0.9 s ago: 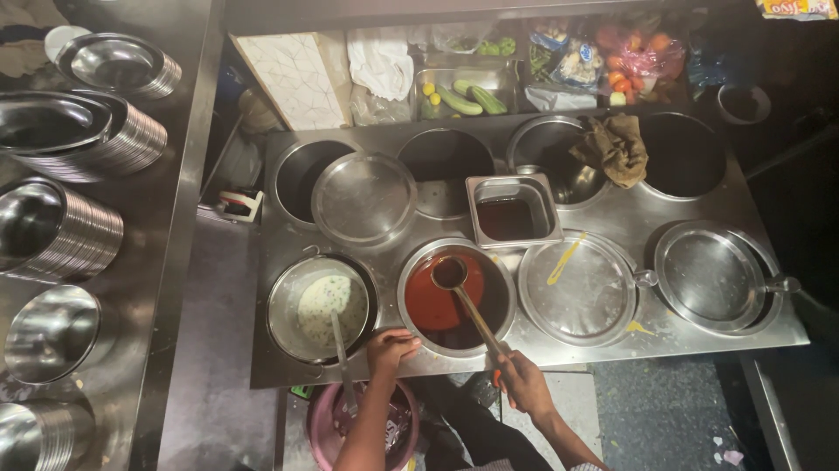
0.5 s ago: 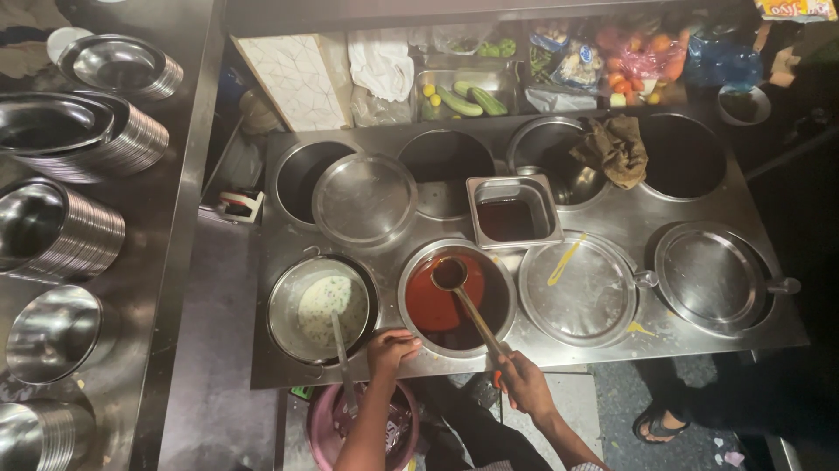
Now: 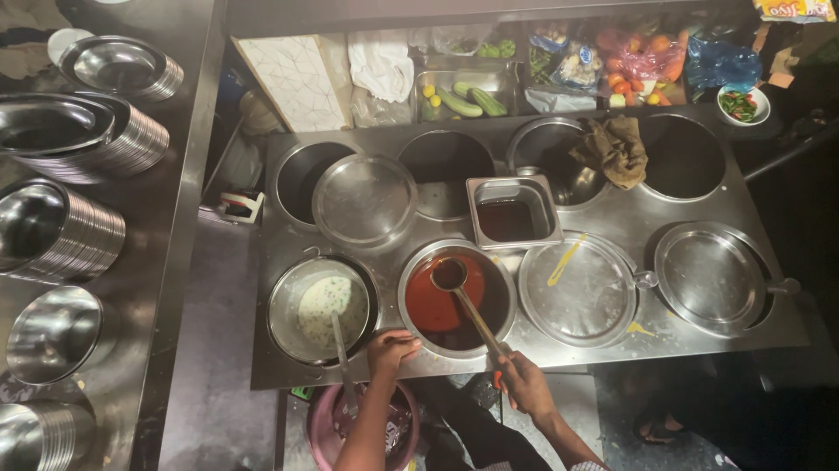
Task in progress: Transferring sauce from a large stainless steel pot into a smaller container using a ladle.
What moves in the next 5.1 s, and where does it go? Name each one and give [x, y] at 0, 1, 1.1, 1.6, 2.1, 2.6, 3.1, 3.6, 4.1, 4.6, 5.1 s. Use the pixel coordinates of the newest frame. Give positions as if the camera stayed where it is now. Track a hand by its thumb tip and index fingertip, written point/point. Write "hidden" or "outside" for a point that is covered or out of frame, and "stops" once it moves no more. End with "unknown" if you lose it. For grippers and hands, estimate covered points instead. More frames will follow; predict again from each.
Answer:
long-handled steel ladle: [472, 311] [472, 312] [472, 312] [478, 318] [482, 321] [524, 260] [553, 261] [557, 261] [557, 265] [549, 278] [546, 311]
right hand: [501, 356]/[499, 369] [502, 356]/[500, 370] [502, 356]/[500, 369] [508, 365]/[506, 380] [525, 385]/[520, 399] [545, 339]/[549, 340] [566, 333]/[567, 334] [572, 334]/[576, 333] [571, 337]/[577, 336] [567, 347]/[575, 343] [571, 395]/[568, 395]

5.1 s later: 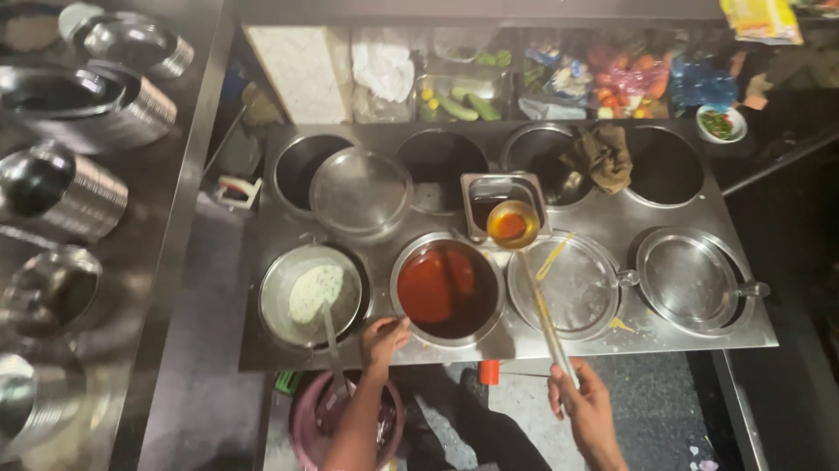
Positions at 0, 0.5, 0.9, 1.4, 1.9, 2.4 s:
long-handled steel ladle: [536, 294] [487, 332] [486, 323] [487, 322] [480, 324] [485, 306]
left hand: [407, 323]/[403, 319] [427, 329]/[414, 331] [416, 327]/[405, 329] stops
right hand: [558, 372]/[555, 373] [520, 389]/[519, 390] [528, 379]/[532, 373] [538, 373]/[538, 363] [539, 375]/[532, 358] [530, 359]/[523, 339]

